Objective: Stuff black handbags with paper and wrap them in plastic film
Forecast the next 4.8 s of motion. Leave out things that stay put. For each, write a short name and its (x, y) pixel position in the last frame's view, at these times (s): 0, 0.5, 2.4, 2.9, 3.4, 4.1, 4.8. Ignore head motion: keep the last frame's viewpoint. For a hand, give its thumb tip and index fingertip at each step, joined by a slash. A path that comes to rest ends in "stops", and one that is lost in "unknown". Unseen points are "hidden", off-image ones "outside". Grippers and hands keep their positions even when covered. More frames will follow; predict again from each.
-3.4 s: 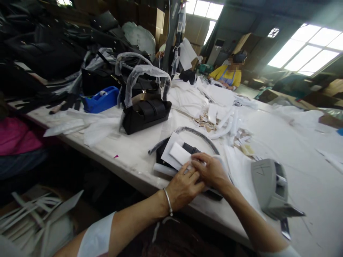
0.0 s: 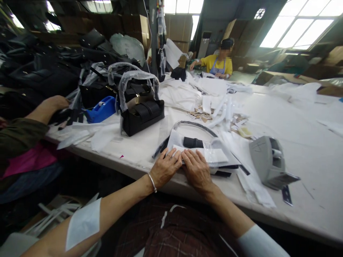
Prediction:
black handbag with white foam padding: (194, 153) (194, 153) (194, 153) (193, 153) (190, 145) (180, 131) (182, 132)
clear plastic film strip: hidden hidden hidden hidden (240, 130) (219, 130) (193, 179)
right hand: (185, 163)/(181, 154) (185, 163)/(182, 151) (245, 131)/(244, 132) (243, 140)/(243, 139) (249, 132)/(247, 134) (216, 128)/(215, 128) (205, 160)/(202, 162)

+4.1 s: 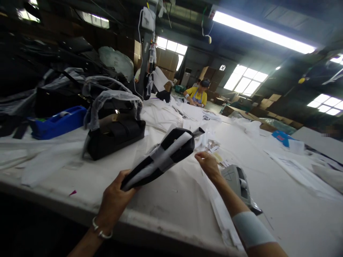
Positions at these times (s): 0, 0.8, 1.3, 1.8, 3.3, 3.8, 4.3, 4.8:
black handbag with white foam padding: (160, 158) (161, 159) (167, 163) (171, 185) (176, 185) (176, 181) stops
clear plastic film strip: (197, 158) (169, 219) (167, 220) (165, 222) (165, 222) (168, 221) (163, 215) (164, 210)
left hand: (137, 184)/(132, 174) (138, 184)/(133, 174) (136, 185)/(135, 174) (146, 192)/(157, 183) (157, 197)/(164, 186) (155, 197)/(163, 187) (157, 198)/(164, 187) (160, 196)/(164, 187)
right hand: (195, 156)/(194, 155) (183, 194)/(180, 196) unknown

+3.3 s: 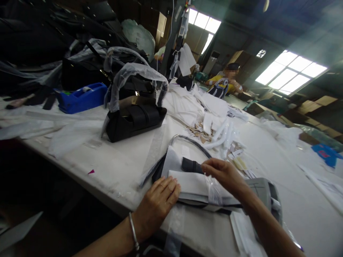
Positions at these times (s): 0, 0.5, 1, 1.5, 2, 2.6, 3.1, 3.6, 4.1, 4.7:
clear plastic film strip: (177, 221) (178, 218) (178, 217) (179, 212) (187, 199) (183, 209) (182, 207) (182, 206) (183, 195) (181, 203)
left hand: (174, 198)/(182, 187) (173, 198)/(181, 188) (174, 199)/(182, 189) (178, 198)/(182, 189) (180, 198)/(186, 189) (182, 206)/(194, 197) (181, 197)/(192, 191) (180, 197)/(191, 190) (176, 194)/(188, 186) (184, 194)/(189, 194)
right hand: (201, 167)/(201, 172) (182, 151)/(187, 150) (187, 152)/(191, 149) (190, 178)/(188, 175) (198, 203)/(186, 194) (190, 256)/(182, 246) (188, 244)/(177, 241) (197, 229)/(194, 229) (188, 198)/(186, 197) (181, 256)/(174, 236)

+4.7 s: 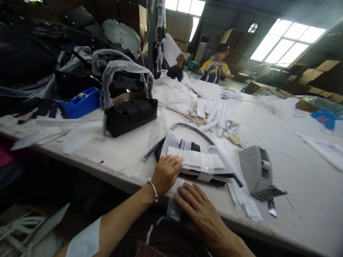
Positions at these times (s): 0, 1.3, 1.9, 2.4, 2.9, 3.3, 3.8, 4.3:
clear plastic film strip: (181, 175) (184, 153) stops
left hand: (181, 167)/(186, 166) (183, 159)/(181, 165) (188, 171)/(192, 165) (187, 171)/(193, 164) stops
right hand: (184, 211)/(176, 197) (186, 154)/(187, 158) (187, 154)/(188, 157) (193, 149)/(192, 147) (207, 157)/(207, 153) (219, 158)/(217, 152) (282, 177)/(278, 184) (292, 177)/(293, 182)

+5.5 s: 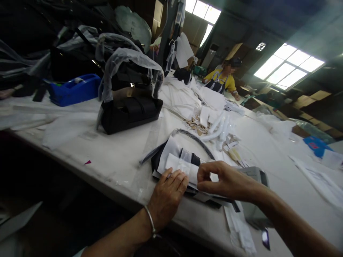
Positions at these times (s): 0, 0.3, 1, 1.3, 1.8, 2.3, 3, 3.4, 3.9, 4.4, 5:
black handbag with white foam padding: (189, 173) (189, 173) (189, 173) (189, 173) (185, 179) (177, 184) (175, 183) (180, 186) (177, 188) (178, 183) (175, 179)
left hand: (183, 189)/(190, 179) (182, 188)/(188, 179) (182, 187)/(188, 178) (181, 187)/(189, 177) (176, 193)/(183, 186) (167, 179)/(168, 169) (162, 186)/(165, 169) (159, 162)/(161, 154) (164, 149)/(169, 141) (164, 147)/(170, 142) (164, 154)/(167, 144)
right hand: (199, 185)/(203, 188) (185, 169)/(186, 165) (181, 158)/(181, 149) (200, 147)/(198, 150) (195, 164)/(193, 164) (190, 182)/(192, 167) (192, 184)/(195, 170) (211, 174)/(210, 165) (202, 181)/(200, 180) (191, 137)/(191, 140) (195, 125)/(192, 128)

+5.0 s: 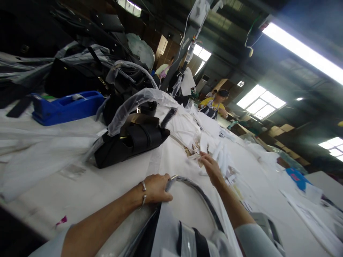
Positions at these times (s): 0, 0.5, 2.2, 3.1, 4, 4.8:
black handbag with white foam padding: (182, 241) (181, 253) stops
small brown hang tag with string: (195, 156) (183, 194) (184, 201) (176, 198) (178, 187) (167, 182)
left hand: (169, 198)/(170, 182) (171, 182)/(168, 173) (165, 182)/(167, 185) (153, 176)/(155, 177) (160, 176)/(159, 177) (166, 173)/(166, 167)
right hand: (201, 159)/(198, 162) (195, 180)/(197, 182) (173, 190)/(168, 183) (178, 202)/(181, 201) (183, 189)/(187, 193) (167, 177)/(165, 181)

